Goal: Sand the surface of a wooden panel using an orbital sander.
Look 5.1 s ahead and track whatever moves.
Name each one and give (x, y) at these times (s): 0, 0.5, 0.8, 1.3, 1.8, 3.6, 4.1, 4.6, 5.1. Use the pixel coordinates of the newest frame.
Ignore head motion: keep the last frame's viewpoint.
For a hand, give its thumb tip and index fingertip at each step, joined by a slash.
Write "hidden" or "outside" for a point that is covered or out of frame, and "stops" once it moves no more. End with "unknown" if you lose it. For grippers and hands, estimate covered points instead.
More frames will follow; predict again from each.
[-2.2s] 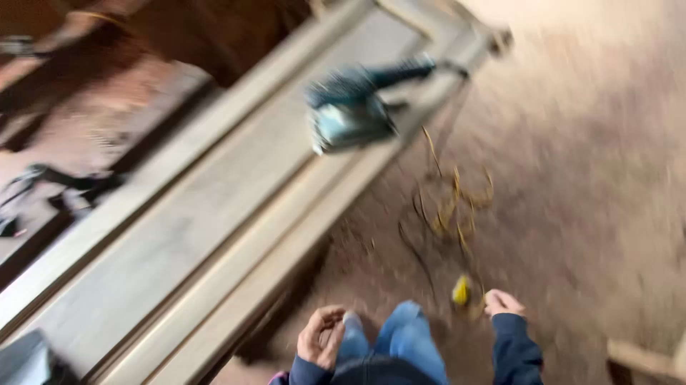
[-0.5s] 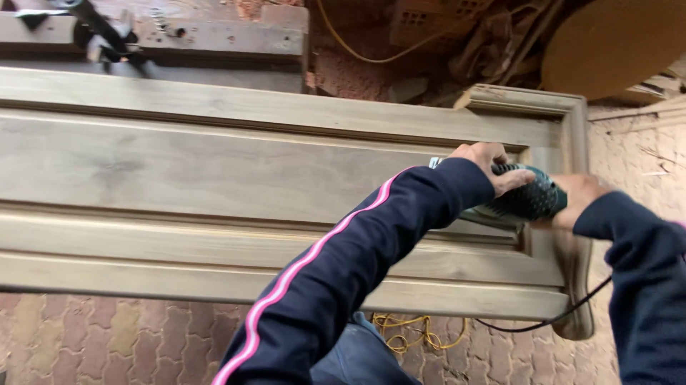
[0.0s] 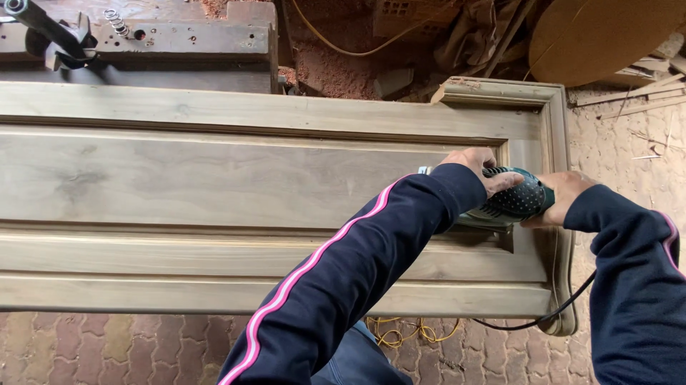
teal orbital sander: (504, 199) (492, 191) (461, 170) (403, 162) (342, 155) (146, 157) (264, 164) (414, 176) (490, 168)
left hand: (522, 182)/(490, 169) (506, 168)/(480, 157) (444, 165)/(431, 130) (377, 161)/(371, 129) (315, 154)/(305, 122) unknown
right hand: (524, 226)/(525, 196) (516, 218)/(517, 191) (495, 199)/(497, 174) (442, 186)/(439, 158) (381, 174)/(375, 144) (178, 172)/(180, 145) (291, 189)/(292, 159) (440, 202)/(438, 171) (513, 197)/(515, 169)

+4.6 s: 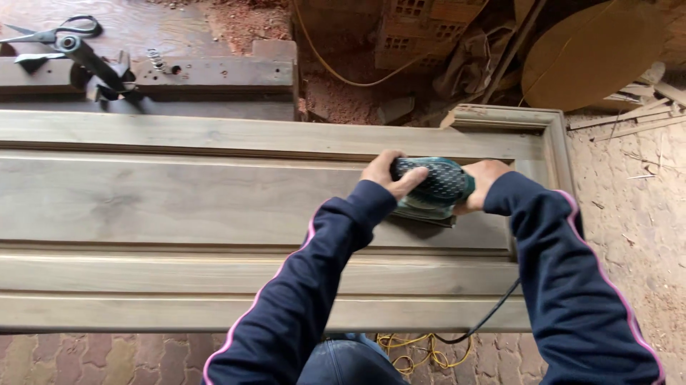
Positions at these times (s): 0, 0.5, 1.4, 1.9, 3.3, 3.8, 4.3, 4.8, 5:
teal orbital sander: (431, 188) (500, 180) (426, 201) (331, 198) (303, 212) (418, 215) (524, 229) (515, 226) (505, 225)
left hand: (423, 171)/(402, 158) (504, 170)/(474, 149) (421, 188)/(404, 175) (315, 178)/(310, 171) (284, 192)/(281, 185) (406, 203)/(396, 183) (527, 228)/(507, 199) (508, 230)/(494, 199) (496, 229)/(483, 198)
right hand: (456, 214)/(451, 185) (524, 209)/(523, 182) (451, 226)/(444, 188) (359, 224)/(356, 194) (333, 238)/(329, 207) (444, 244)/(440, 213) (554, 258)/(550, 228) (542, 254)/(536, 225) (531, 253)/(524, 222)

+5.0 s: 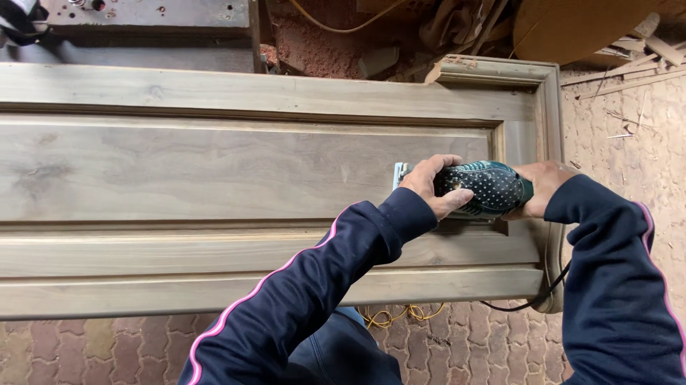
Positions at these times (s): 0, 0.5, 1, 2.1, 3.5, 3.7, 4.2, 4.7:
teal orbital sander: (478, 190) (439, 187) (397, 187) (285, 182) (115, 178) (87, 178) (18, 182) (88, 174)
left hand: (468, 196)/(457, 162) (426, 194)/(418, 160) (380, 192)/(373, 158) (259, 178)/(242, 138) (68, 165)/(52, 132) (33, 163)/(17, 131) outside (36, 155)/(45, 131)
right hand: (503, 219)/(498, 186) (466, 216)/(462, 183) (432, 215)/(423, 180) (325, 207)/(323, 173) (162, 203)/(164, 168) (136, 202)/(141, 168) (62, 204)/(63, 174) (146, 197)/(136, 173)

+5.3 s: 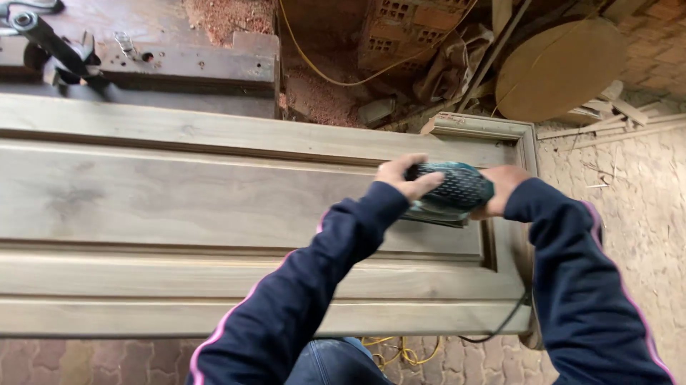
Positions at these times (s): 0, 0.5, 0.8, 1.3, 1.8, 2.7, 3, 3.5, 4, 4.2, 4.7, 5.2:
teal orbital sander: (447, 191) (476, 193) (470, 191) (439, 181) (392, 176) (296, 169) (265, 167) (207, 161) (127, 160) (94, 162) (12, 179) (345, 199)
left hand: (439, 179)/(424, 159) (480, 183)/(459, 164) (470, 182)/(452, 158) (436, 174)/(419, 146) (383, 167)/(367, 139) (278, 159)/(259, 130) (240, 157)/(221, 129) (179, 152)/(159, 130) (96, 146)/(75, 127) (56, 146)/(35, 127) outside (320, 189)/(317, 168)
right hand: (472, 220)/(468, 191) (499, 219)/(498, 192) (493, 213)/(490, 188) (466, 203)/(460, 175) (420, 197)/(416, 171) (326, 187)/(330, 169) (294, 187)/(297, 167) (241, 182)/(244, 161) (160, 179)/(164, 157) (132, 181)/(137, 156) (70, 192)/(81, 173) (371, 226)/(365, 198)

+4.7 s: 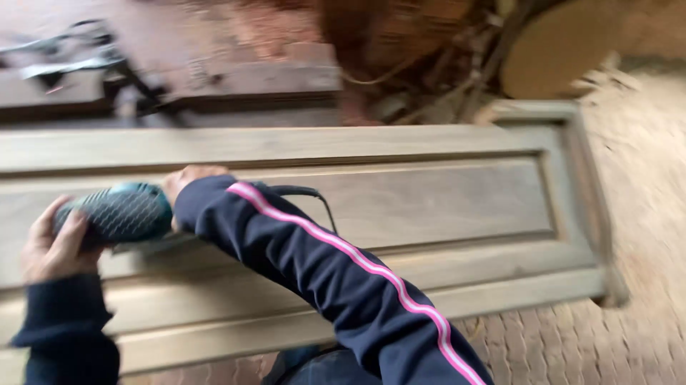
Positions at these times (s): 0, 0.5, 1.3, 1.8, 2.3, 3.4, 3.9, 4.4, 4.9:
teal orbital sander: (126, 217) (446, 193) (545, 188) (513, 185) (457, 190) (322, 195) (272, 200) (216, 199) (125, 206)
left hand: (83, 215)/(74, 196) (426, 187)/(409, 167) (547, 180)/(526, 163) (514, 178)/(489, 159) (450, 178)/(425, 158) (297, 181)/(277, 162) (237, 184)/(219, 166) (180, 184)/(169, 166) (88, 190)/(93, 172)
right hand: (186, 222)/(188, 202) (477, 216)/(462, 191) (572, 208)/(564, 185) (539, 205)/(524, 174) (485, 207)/(474, 182) (356, 212)/(352, 190) (306, 215)/(303, 195) (251, 215)/(248, 193) (163, 226)/(159, 198)

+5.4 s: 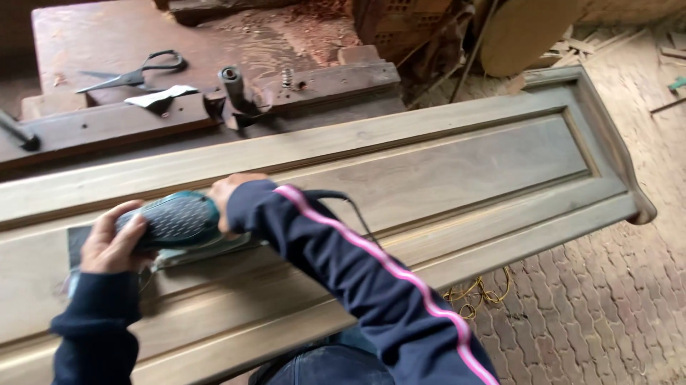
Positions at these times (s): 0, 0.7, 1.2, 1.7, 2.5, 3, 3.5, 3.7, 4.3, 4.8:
teal orbital sander: (180, 228) (422, 179) (497, 169) (477, 178) (414, 190) (363, 194) (336, 192) (317, 197) (278, 216) (183, 244)
folded dark sandpaper sheet: (79, 250) (79, 250) (79, 250) (79, 250) (79, 250) (79, 250) (107, 245) (109, 249) outside outside
left hand: (139, 220)/(139, 205) (411, 175)/(394, 157) (499, 167)/(475, 148) (476, 177)/(455, 158) (409, 188)/(387, 168) (260, 210)/(242, 186) (169, 260)/(164, 231) (162, 251)/(160, 230) outside outside
right hand: (236, 233)/(222, 215) (454, 197)/(438, 173) (522, 188)/(509, 165) (503, 193)/(487, 169) (442, 202)/(430, 179) (396, 203)/(383, 182) (368, 202)/(357, 182) (353, 204)/(344, 185) (305, 223)/(300, 207) (212, 264)/(209, 230)

